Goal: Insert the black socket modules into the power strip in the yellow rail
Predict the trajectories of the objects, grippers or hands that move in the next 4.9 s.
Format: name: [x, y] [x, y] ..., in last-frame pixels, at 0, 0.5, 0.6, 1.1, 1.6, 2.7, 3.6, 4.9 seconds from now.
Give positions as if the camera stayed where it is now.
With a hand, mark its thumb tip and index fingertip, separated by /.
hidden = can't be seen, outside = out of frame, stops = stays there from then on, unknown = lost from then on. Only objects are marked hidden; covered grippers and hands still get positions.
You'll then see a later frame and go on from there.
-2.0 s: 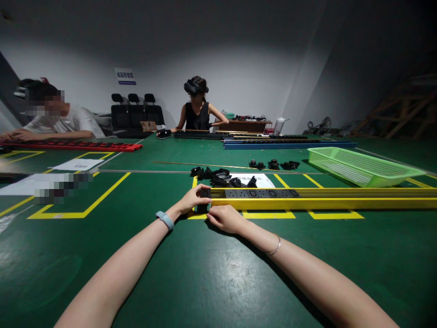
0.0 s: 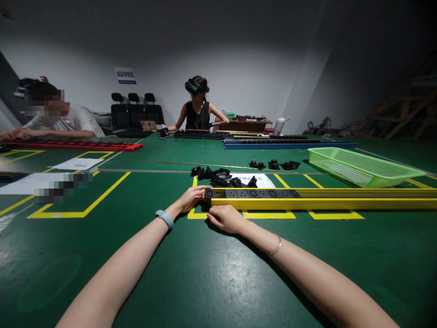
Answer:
black socket module: [208, 196] [211, 195] [212, 195] [215, 194] [216, 194] [219, 193] hidden hidden
left hand: [207, 191]/[212, 188] [210, 191]/[213, 189] [210, 191]/[214, 189] [211, 191]/[213, 189] stops
right hand: [209, 217]/[214, 221] [209, 217]/[214, 221] [209, 217]/[214, 221] [209, 216]/[214, 221] [209, 217]/[214, 221] [209, 217]/[214, 221] [213, 206]/[206, 196] [212, 203]/[211, 200]

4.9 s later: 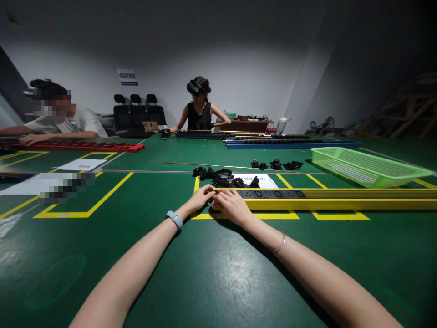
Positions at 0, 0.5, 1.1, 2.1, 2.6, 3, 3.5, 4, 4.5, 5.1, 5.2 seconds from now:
right hand: [215, 204]/[214, 201] [215, 204]/[218, 201] [214, 205]/[219, 201] [215, 204]/[223, 203] stops

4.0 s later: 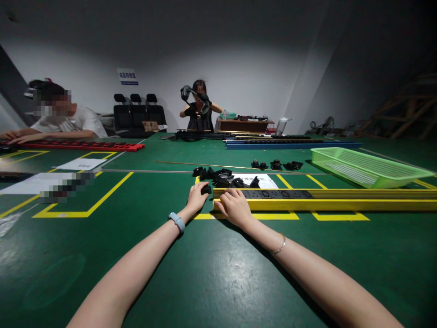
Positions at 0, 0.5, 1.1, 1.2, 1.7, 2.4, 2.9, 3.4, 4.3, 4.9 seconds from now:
left hand: [207, 193]/[210, 183] [210, 189]/[208, 183] [209, 187]/[211, 184] [208, 187]/[211, 185] [208, 187]/[211, 184] [206, 188]/[209, 185] [201, 187]/[207, 187] [200, 185]/[203, 184] [208, 187]/[203, 190] [209, 187]/[204, 191]
right hand: [216, 203]/[222, 203] [216, 202]/[223, 204] [216, 202]/[223, 204] [217, 202]/[222, 203] [217, 203]/[223, 204] [217, 203]/[223, 204] [218, 201]/[220, 198] [219, 217]/[217, 222] stops

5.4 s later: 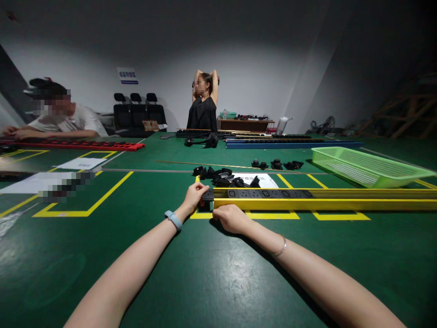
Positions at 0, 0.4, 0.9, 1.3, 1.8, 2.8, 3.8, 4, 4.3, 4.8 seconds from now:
black socket module: [208, 197] [208, 197] [208, 197] [208, 197] [209, 196] [211, 196] [218, 194] stops
left hand: [210, 186]/[205, 191] [210, 186]/[205, 191] [210, 186]/[207, 190] [207, 186]/[208, 189] [205, 191]/[210, 188] [206, 194]/[213, 187] [213, 195]/[217, 187] stops

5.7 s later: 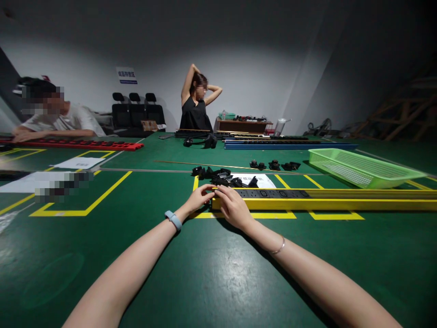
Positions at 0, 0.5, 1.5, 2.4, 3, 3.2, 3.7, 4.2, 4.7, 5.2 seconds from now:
left hand: [216, 194]/[217, 187] [215, 194]/[216, 187] [215, 194]/[217, 187] [216, 195]/[217, 188] [216, 195]/[217, 187] [216, 195]/[217, 189] [219, 196]/[220, 194] stops
right hand: [224, 204]/[214, 192] [230, 206]/[220, 194] [217, 210]/[214, 194] [217, 206]/[216, 195] [217, 202]/[218, 196] [219, 200]/[220, 196] [220, 204]/[217, 198] [222, 198]/[222, 199] [229, 193]/[231, 200] [232, 193]/[234, 200]

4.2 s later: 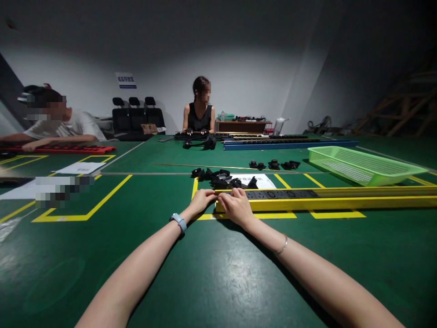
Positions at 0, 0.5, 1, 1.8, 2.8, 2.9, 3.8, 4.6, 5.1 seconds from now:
left hand: [218, 196]/[219, 197] [218, 196]/[219, 198] [217, 196]/[219, 197] [212, 185]/[219, 185] [204, 180]/[214, 187] [202, 181]/[210, 187] [205, 190]/[210, 183] [208, 187]/[206, 183] [211, 195]/[213, 187]
right hand: [221, 200]/[221, 200] [228, 194]/[231, 201] [231, 194]/[234, 201] [218, 224]/[214, 230] [220, 221]/[214, 226] stops

